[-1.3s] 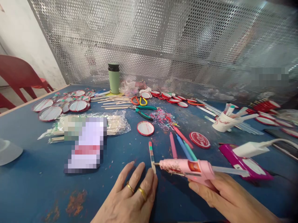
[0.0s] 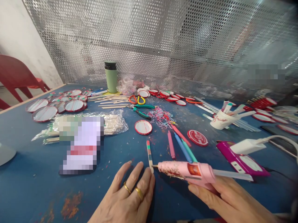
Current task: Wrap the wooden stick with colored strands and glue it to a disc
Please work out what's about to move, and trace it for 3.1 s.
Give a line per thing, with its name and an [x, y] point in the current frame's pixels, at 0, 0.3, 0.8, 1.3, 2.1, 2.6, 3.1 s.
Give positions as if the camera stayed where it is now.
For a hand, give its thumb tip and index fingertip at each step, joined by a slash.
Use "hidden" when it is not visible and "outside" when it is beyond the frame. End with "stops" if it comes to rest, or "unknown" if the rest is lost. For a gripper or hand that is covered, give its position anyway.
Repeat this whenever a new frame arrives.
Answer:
pink hot glue gun: [190, 172] [190, 172] [192, 174] [194, 176] [204, 157] [210, 146] [207, 143]

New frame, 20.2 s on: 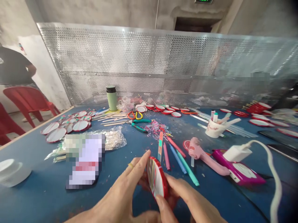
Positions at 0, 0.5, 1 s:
popsicle stick with colored bands: [160, 149] [157, 151] [143, 156]
red and white disc: [157, 178] [152, 186] [139, 185]
left hand: [156, 206]/[151, 152] [145, 189]/[167, 165] [133, 166]/[159, 166]

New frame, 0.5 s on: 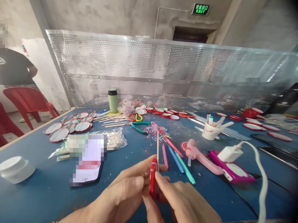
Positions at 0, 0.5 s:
popsicle stick with colored bands: [158, 149] [145, 154]
red and white disc: [153, 179] [142, 179]
left hand: [147, 180]/[166, 162] [136, 162]/[159, 163]

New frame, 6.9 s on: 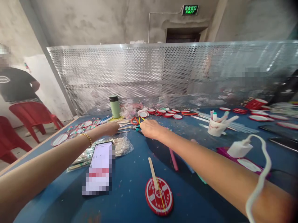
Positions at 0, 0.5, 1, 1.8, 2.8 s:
teal-handled cutting pliers: [139, 129] [141, 123] [144, 114] [159, 131] [154, 138]
thin plain wooden stick: hidden [122, 113] [135, 113] [136, 121] [144, 128]
left hand: [114, 132]/[115, 134] [117, 123]/[120, 124] [143, 120]/[139, 126] [133, 128]/[136, 130] [138, 134]/[139, 141]

